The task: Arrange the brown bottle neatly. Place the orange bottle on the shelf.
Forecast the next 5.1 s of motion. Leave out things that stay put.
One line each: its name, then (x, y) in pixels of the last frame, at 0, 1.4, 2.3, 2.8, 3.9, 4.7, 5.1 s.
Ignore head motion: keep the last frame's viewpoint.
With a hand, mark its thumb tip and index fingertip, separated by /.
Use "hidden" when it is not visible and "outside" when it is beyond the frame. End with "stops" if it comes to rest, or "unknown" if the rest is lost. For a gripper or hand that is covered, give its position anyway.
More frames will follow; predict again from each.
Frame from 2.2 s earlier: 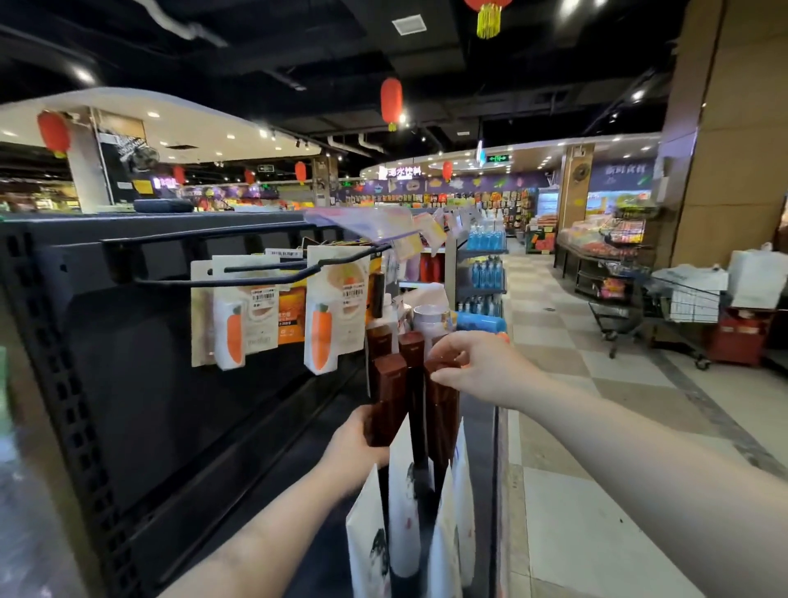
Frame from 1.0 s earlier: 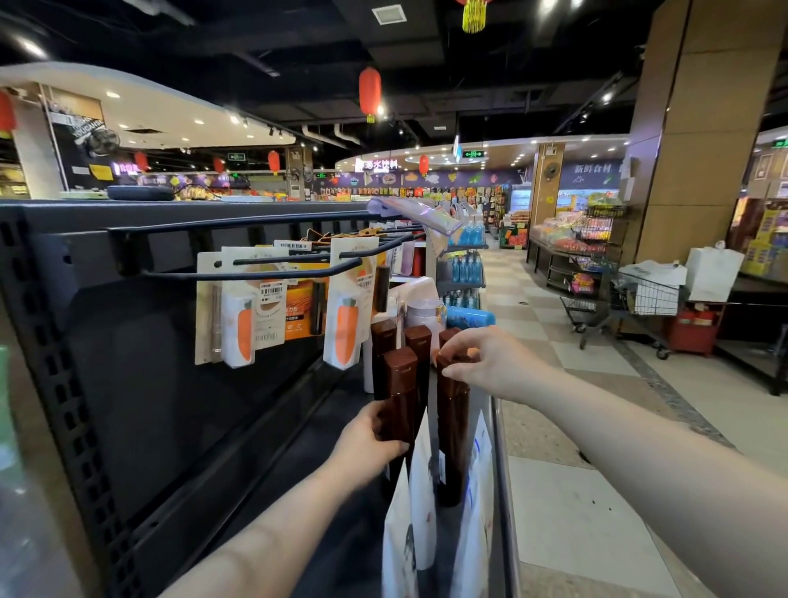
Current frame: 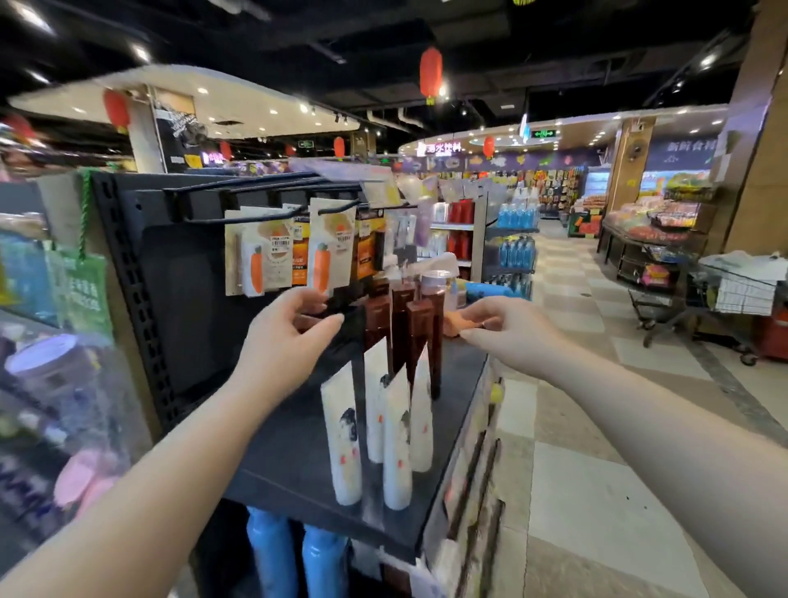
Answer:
orange bottle: (453, 323) (453, 323) (449, 330) (469, 301) (477, 282) stops
left hand: (338, 314)/(330, 296) (567, 314)/(554, 306) (498, 322)/(473, 298) (504, 285)/(487, 271) (512, 289)/(505, 286) (502, 294)/(492, 293) (502, 310)/(494, 307)
right hand: (456, 330)/(452, 319) (586, 318)/(577, 311) (519, 297)/(512, 294) (515, 290)/(508, 286) (494, 291)/(488, 271) (490, 296)/(474, 274) (515, 300)/(503, 283)

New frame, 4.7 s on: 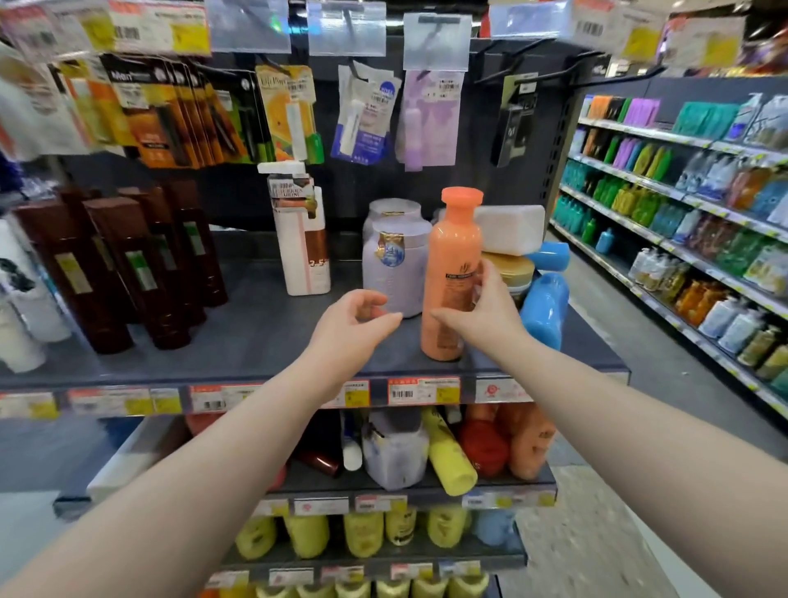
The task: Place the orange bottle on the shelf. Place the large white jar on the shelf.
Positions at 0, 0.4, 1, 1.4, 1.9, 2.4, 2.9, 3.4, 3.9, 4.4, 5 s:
orange bottle: (452, 276) (459, 272) (459, 272) (459, 272) (459, 272) (459, 272) (459, 272) (459, 272) (454, 281) (473, 285) (445, 345)
large white jar: (395, 449) (395, 449) (399, 452) (399, 453) (401, 460) (400, 483) (337, 368) (357, 299) (376, 303) (385, 301) (401, 299)
left hand: (397, 308)/(390, 295) (375, 334)/(373, 321) (381, 441)/(378, 429) (396, 465)/(372, 428) (399, 464)/(373, 426) (400, 509)/(370, 439) (306, 419)/(285, 326) (364, 311)/(328, 258) (386, 314)/(340, 272) (393, 328)/(340, 260) (406, 327)/(365, 262)
right hand: (428, 307)/(465, 257) (438, 341)/(453, 296) (403, 446)/(406, 428) (392, 461)/(400, 420) (391, 467)/(402, 419) (395, 512)/(409, 438) (314, 411)/(366, 306) (350, 311)/(376, 248) (436, 255)/(467, 228) (438, 274)/(481, 245) (400, 357)/(435, 281)

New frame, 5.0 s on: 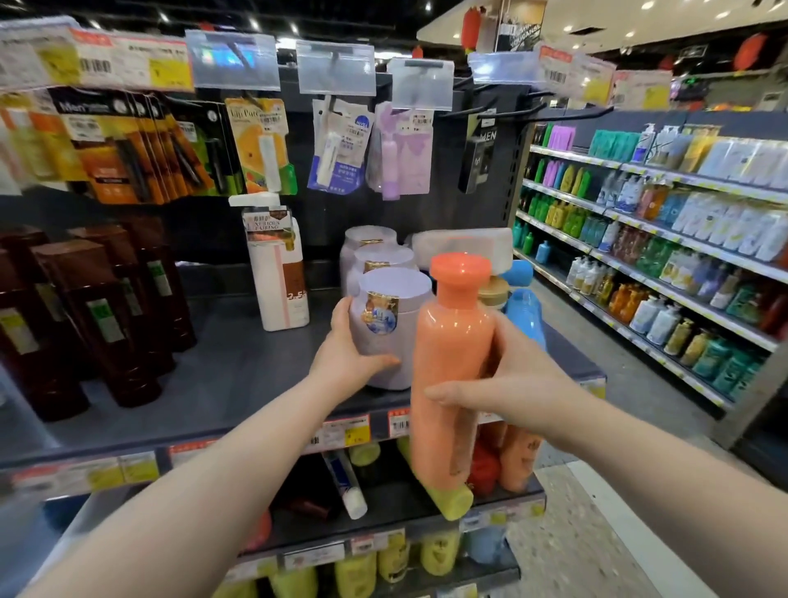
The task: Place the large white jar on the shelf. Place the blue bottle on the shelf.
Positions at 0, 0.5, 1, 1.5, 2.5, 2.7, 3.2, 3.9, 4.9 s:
orange bottle: (451, 372) (418, 474) (405, 498) (405, 468) (404, 480) stops
white pump bottle: (465, 247) (465, 247) (465, 247) (465, 247) (465, 247) (465, 247) (465, 247) (488, 247) (503, 234)
left hand: (401, 355)/(351, 292) (373, 414)/(375, 405) (391, 519)/(387, 472) (392, 487)/(390, 448) (418, 484)/(423, 452) (446, 451)/(453, 418) (522, 339)/(498, 313) (508, 273)/(483, 262) (499, 213)/(468, 229)
right hand: (427, 393)/(445, 312) (388, 501)/(418, 430) (383, 517)/(406, 468) (387, 479)/(401, 453) (426, 464)/(430, 439) (466, 421)/(469, 401) (548, 331)/(549, 320) (499, 250)/(506, 223) (512, 247)/(516, 222)

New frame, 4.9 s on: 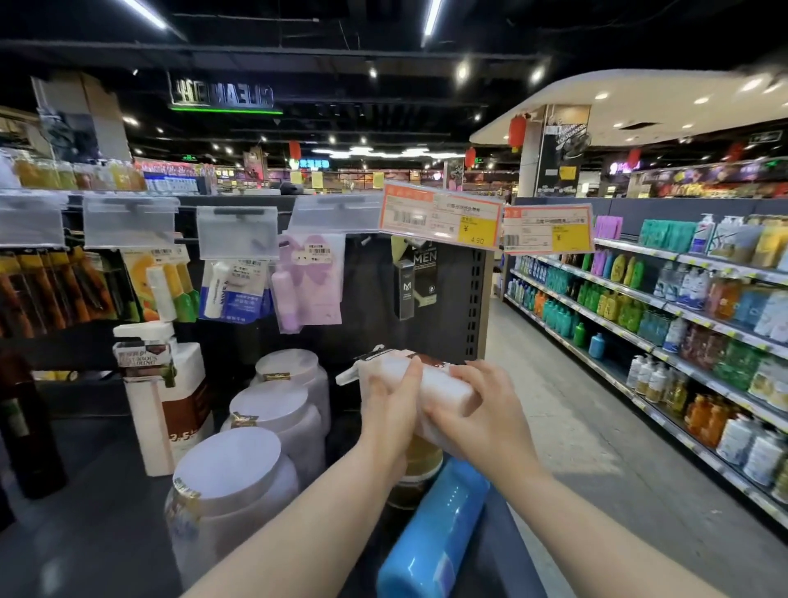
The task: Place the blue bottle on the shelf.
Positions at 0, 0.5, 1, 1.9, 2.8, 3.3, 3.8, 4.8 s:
large white jar: (232, 506) (232, 506) (232, 506) (232, 506) (232, 506) (232, 506) (232, 506) (218, 525)
white pump bottle: (416, 385) (423, 412) (370, 444) (45, 469) (139, 448) (144, 444) (120, 442) (120, 442)
left hand: (415, 355)/(395, 365) (446, 402)/(388, 337) (384, 448)/(295, 348) (23, 517)/outside (123, 504)/(120, 414) (136, 496)/(129, 415) (142, 517)/(115, 465) (186, 569)/(206, 453)
right hand: (429, 402)/(443, 366) (477, 445)/(465, 407) (364, 419)/(359, 418) (2, 492)/(65, 414) (101, 499)/(158, 431) (106, 491)/(171, 435) (193, 417)/(181, 388) (220, 527)/(279, 450)

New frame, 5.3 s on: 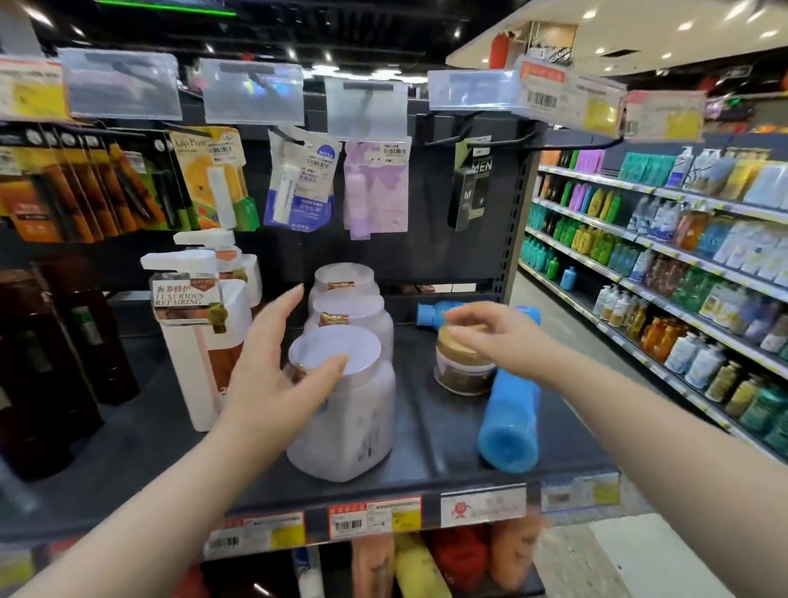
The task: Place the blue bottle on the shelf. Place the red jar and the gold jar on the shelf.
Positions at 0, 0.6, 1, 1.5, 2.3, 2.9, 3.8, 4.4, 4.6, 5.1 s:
left hand: (347, 351)/(304, 279) (515, 399)/(502, 371) (507, 408)/(498, 393) (405, 536)/(406, 523) outside (441, 587)/(422, 549) outside/(427, 550) (453, 579)/(436, 512) (446, 579)/(435, 514) (432, 592)/(435, 535)
right hand: (443, 328)/(440, 317) (515, 385)/(508, 371) (512, 392)/(498, 380) (473, 493)/(464, 477) outside (444, 579)/(441, 517) (443, 561)/(438, 531) (453, 551)/(437, 541) (450, 597)/(438, 542) outside/(454, 567)

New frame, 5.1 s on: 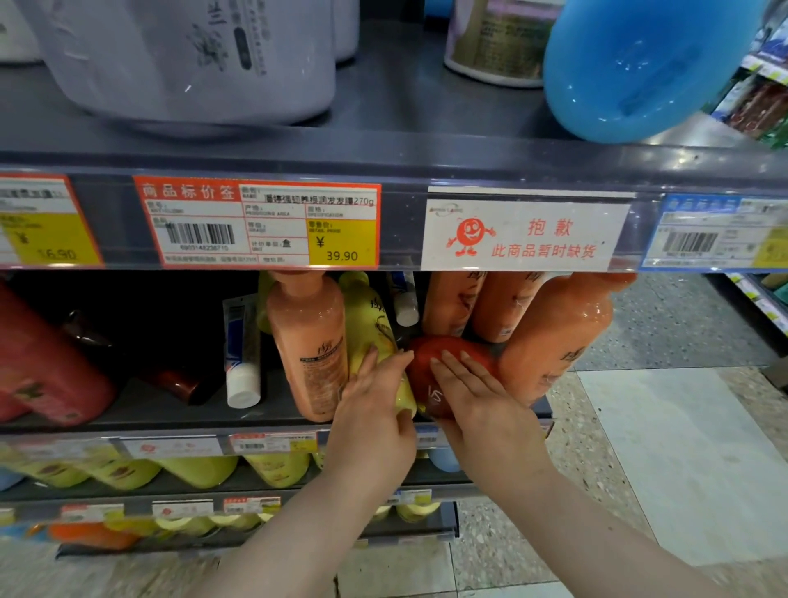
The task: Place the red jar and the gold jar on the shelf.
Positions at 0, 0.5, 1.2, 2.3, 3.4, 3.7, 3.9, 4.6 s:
blue bottle: (646, 64) (646, 64) (646, 64) (679, 6) outside outside outside outside
red jar: (446, 374) (442, 392) hidden outside (470, 54) (466, 53) (479, 31) (465, 46)
left hand: (401, 401)/(414, 337) (428, 444)/(418, 341) unknown
right hand: (442, 440)/(436, 378) (436, 442)/(428, 358) unknown

